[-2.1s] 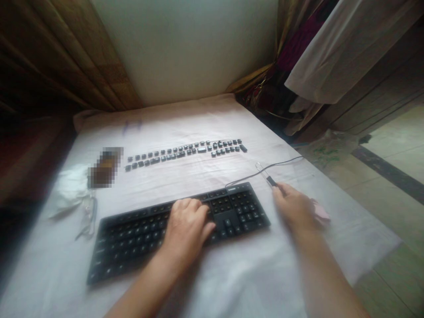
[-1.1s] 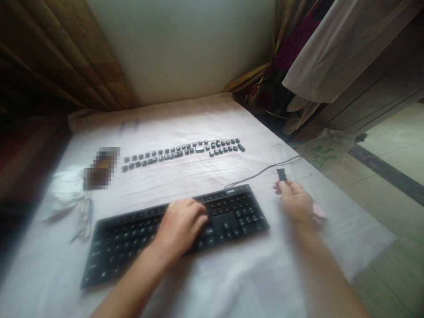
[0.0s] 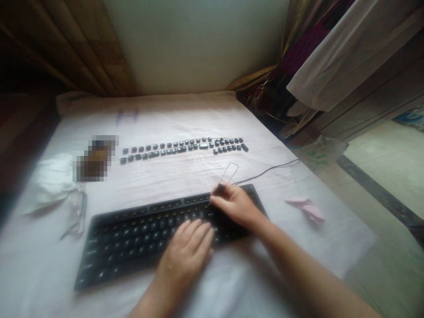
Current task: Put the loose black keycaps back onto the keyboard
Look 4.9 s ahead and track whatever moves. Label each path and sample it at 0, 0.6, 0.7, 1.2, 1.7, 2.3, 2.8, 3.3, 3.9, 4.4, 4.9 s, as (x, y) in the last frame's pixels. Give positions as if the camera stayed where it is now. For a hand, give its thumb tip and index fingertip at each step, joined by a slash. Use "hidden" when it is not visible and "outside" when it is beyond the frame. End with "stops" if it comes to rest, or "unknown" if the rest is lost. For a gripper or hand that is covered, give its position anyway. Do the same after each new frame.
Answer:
wire keycap puller with black handle: (220, 189) (218, 189) (221, 189) (271, 179) (273, 187) stops
black keycap: hidden hidden hidden hidden hidden (214, 208) (218, 208) (211, 243) (187, 247) (185, 244) (201, 248)
left hand: (210, 248)/(214, 233) (209, 249)/(214, 233) (208, 248)/(214, 234) (208, 248)/(214, 236) (208, 248)/(214, 236) (203, 245)/(208, 236) (204, 247)/(209, 238) (207, 255)/(213, 242) (184, 260)/(186, 247) (182, 256)/(184, 243) (196, 257)/(198, 246)
right hand: (211, 199)/(212, 198) (209, 199)/(212, 199) (210, 197)/(212, 198) (270, 183)/(268, 178) (212, 216)/(209, 215) (217, 210)/(212, 211) (220, 209)/(219, 206) (213, 246)/(210, 235) (227, 227)/(219, 217) (219, 225)/(212, 221) (203, 255)/(196, 241)

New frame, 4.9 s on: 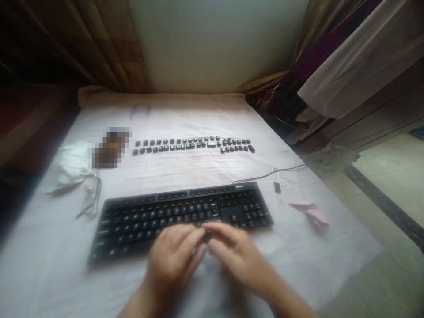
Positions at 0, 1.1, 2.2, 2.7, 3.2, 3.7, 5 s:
black keycap: (206, 235) (203, 235) (201, 231) (212, 215) hidden hidden hidden
left hand: (201, 242)/(203, 233) (204, 240)/(205, 240) (197, 238)/(203, 233) (212, 234)/(215, 220) (211, 241)/(215, 226) (211, 242)/(215, 226) (208, 240)/(216, 228)
right hand: (208, 241)/(201, 229) (204, 251)/(202, 227) (219, 216)/(214, 205) (220, 213)/(214, 204) stops

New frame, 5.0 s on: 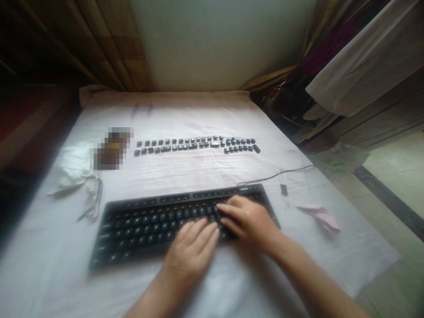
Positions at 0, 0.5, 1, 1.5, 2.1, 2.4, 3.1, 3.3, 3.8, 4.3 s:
black keycap: (226, 151) (226, 151) (226, 151) (226, 151) (226, 151) (226, 151) (227, 154) (230, 153) (228, 204) (227, 204)
left hand: (212, 246)/(220, 233) (212, 248)/(221, 234) (214, 245)/(221, 229) (225, 243)/(224, 217) (219, 240)/(218, 216) (208, 239)/(209, 222) stops
right hand: (226, 216)/(218, 207) (233, 210)/(222, 206) (261, 197)/(250, 192) (286, 198)/(278, 195) (252, 164)/(245, 162) (229, 153)/(226, 146) (226, 155)/(225, 155) (231, 156)/(229, 155) (232, 207)/(228, 204) (232, 207)/(224, 205)

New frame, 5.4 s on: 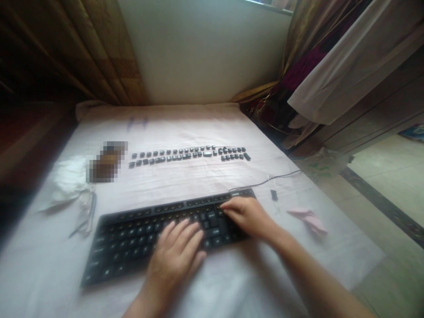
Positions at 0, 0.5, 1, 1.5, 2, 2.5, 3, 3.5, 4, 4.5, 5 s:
black keyboard: (179, 234) (179, 234) (179, 234) (179, 234) (179, 234) (179, 234) (179, 236) (162, 238) stops
black keycap: (223, 158) (223, 158) (224, 159) (226, 168) (226, 208) (224, 209) hidden hidden hidden hidden hidden
black keycap: (227, 157) (227, 157) (227, 157) (227, 157) (227, 157) (227, 157) (227, 157) (227, 157) (227, 157) (231, 187) (218, 209)
left hand: (201, 249)/(203, 233) (200, 248)/(203, 233) (200, 248)/(203, 233) (199, 248)/(202, 233) (199, 248)/(203, 233) (200, 248)/(202, 233) (200, 248)/(202, 232) (192, 246)/(200, 233) stops
right hand: (226, 209)/(219, 209) (236, 170)/(231, 169) (224, 159)/(223, 161) (227, 170)/(224, 168) (230, 211)/(221, 208) (231, 211)/(221, 209) (243, 198)/(234, 195) (242, 190)/(236, 188) (227, 158)/(225, 159) (233, 188)/(228, 185) (221, 213)/(216, 210)

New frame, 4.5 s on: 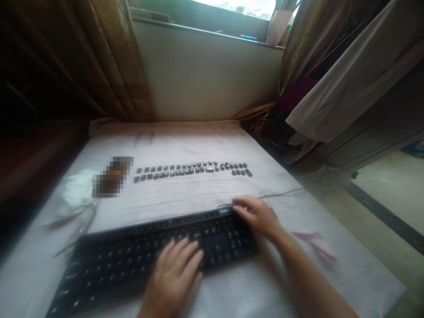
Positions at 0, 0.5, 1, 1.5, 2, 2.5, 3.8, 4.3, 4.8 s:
black keycap: (234, 205) (220, 229) (219, 228) (219, 227) (219, 228) (220, 226) hidden hidden hidden
black keycap: (234, 173) (234, 173) (234, 173) (234, 173) (234, 173) (234, 173) (234, 173) (235, 174) (232, 222)
right hand: (236, 206)/(231, 202) (224, 233)/(218, 229) (224, 233)/(219, 229) (224, 233)/(220, 231) (224, 234)/(218, 232) (222, 227)/(217, 227) (240, 180)/(237, 174) (234, 175)/(233, 172) (236, 225)/(229, 220)

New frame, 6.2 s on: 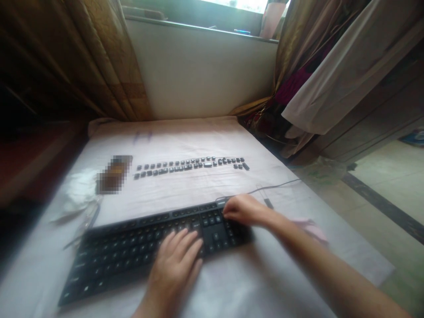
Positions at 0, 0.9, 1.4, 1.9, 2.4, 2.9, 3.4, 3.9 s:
black keyboard: (162, 246) (162, 246) (162, 246) (172, 238) (176, 235) (175, 238) (173, 243) (166, 244)
left hand: (194, 255)/(201, 241) (196, 255)/(202, 241) (197, 256)/(202, 242) (195, 257)/(201, 242) (200, 259)/(198, 233) (229, 248)/(218, 216) (233, 250)/(226, 217) (209, 244)/(201, 214)
right hand: (226, 216)/(223, 218) (226, 215)/(224, 216) (234, 200)/(231, 205) (242, 198)/(236, 197) (241, 199)/(234, 197) (242, 199)/(235, 197) (242, 199)/(235, 198) (242, 167)/(238, 162)

